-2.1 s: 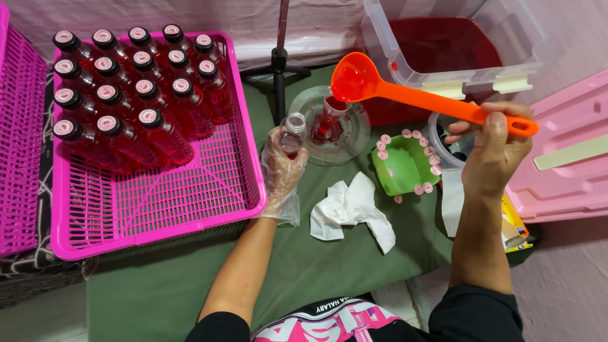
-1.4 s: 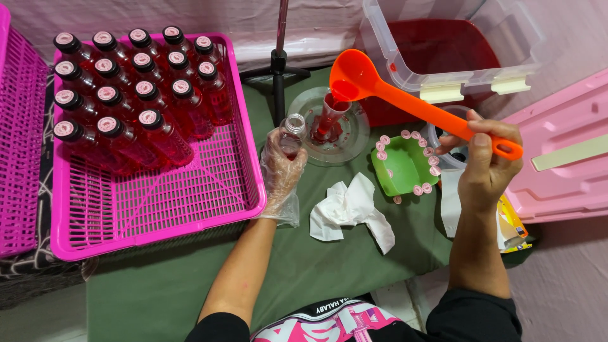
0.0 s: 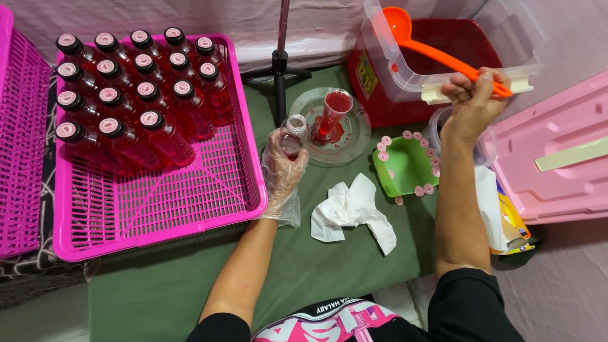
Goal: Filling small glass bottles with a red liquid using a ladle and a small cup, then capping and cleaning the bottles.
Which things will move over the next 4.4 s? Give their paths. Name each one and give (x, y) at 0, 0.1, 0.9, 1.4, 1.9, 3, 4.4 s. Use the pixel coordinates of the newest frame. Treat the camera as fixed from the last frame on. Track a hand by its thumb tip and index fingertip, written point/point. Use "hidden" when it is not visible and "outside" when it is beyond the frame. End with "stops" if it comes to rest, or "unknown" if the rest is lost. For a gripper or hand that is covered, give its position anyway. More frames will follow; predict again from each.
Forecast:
orange plastic ladle: (439, 56) (429, 58) (419, 60) stops
small clear measuring cup: (333, 114) (333, 114) (333, 114) (333, 114) (327, 117) (313, 116) (313, 113)
right hand: (487, 75)/(484, 72) (473, 74)/(472, 71) (451, 106)/(473, 97) (327, 126)/(352, 88) (321, 128)/(330, 97) (311, 130)/(312, 95) (313, 131)/(314, 93)

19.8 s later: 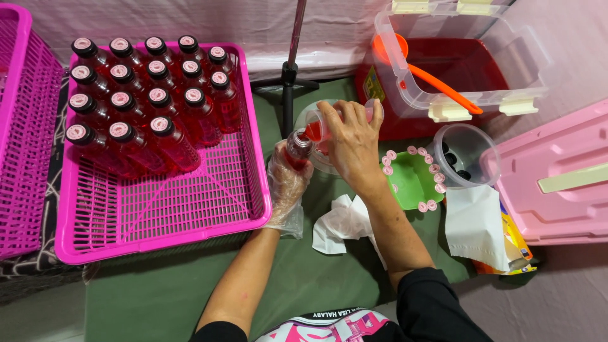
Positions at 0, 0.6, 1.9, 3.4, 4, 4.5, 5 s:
orange plastic ladle: (427, 78) (427, 78) (427, 78) (427, 78) (427, 79) (432, 76) (440, 83)
small clear measuring cup: (320, 125) (320, 124) (324, 124) (346, 129) stops
right hand: (332, 134)/(321, 105) (337, 131)/(320, 106) (337, 129)/(321, 106) (389, 180)/(409, 153) (457, 113)/(477, 99) (473, 92)/(466, 82) (483, 92)/(470, 84)

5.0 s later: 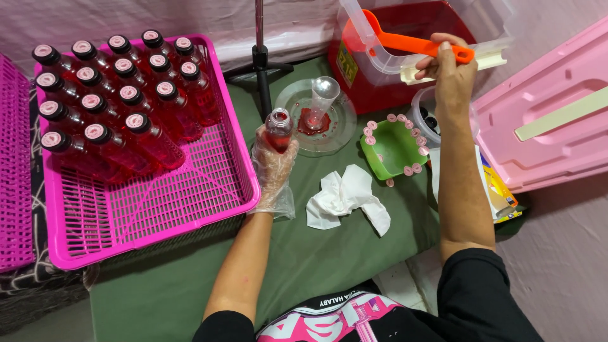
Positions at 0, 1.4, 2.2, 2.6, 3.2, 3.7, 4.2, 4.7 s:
orange plastic ladle: (407, 44) (423, 63) (395, 87) (384, 100) (407, 71) (424, 29) (408, 41) (453, 43)
right hand: (445, 44)/(433, 39) (503, 57)/(482, 58) (451, 100)/(438, 96) (424, 131)/(415, 123) (473, 88)/(464, 84) (464, 40)/(459, 35) (444, 45)/(437, 42) (516, 47)/(508, 44)

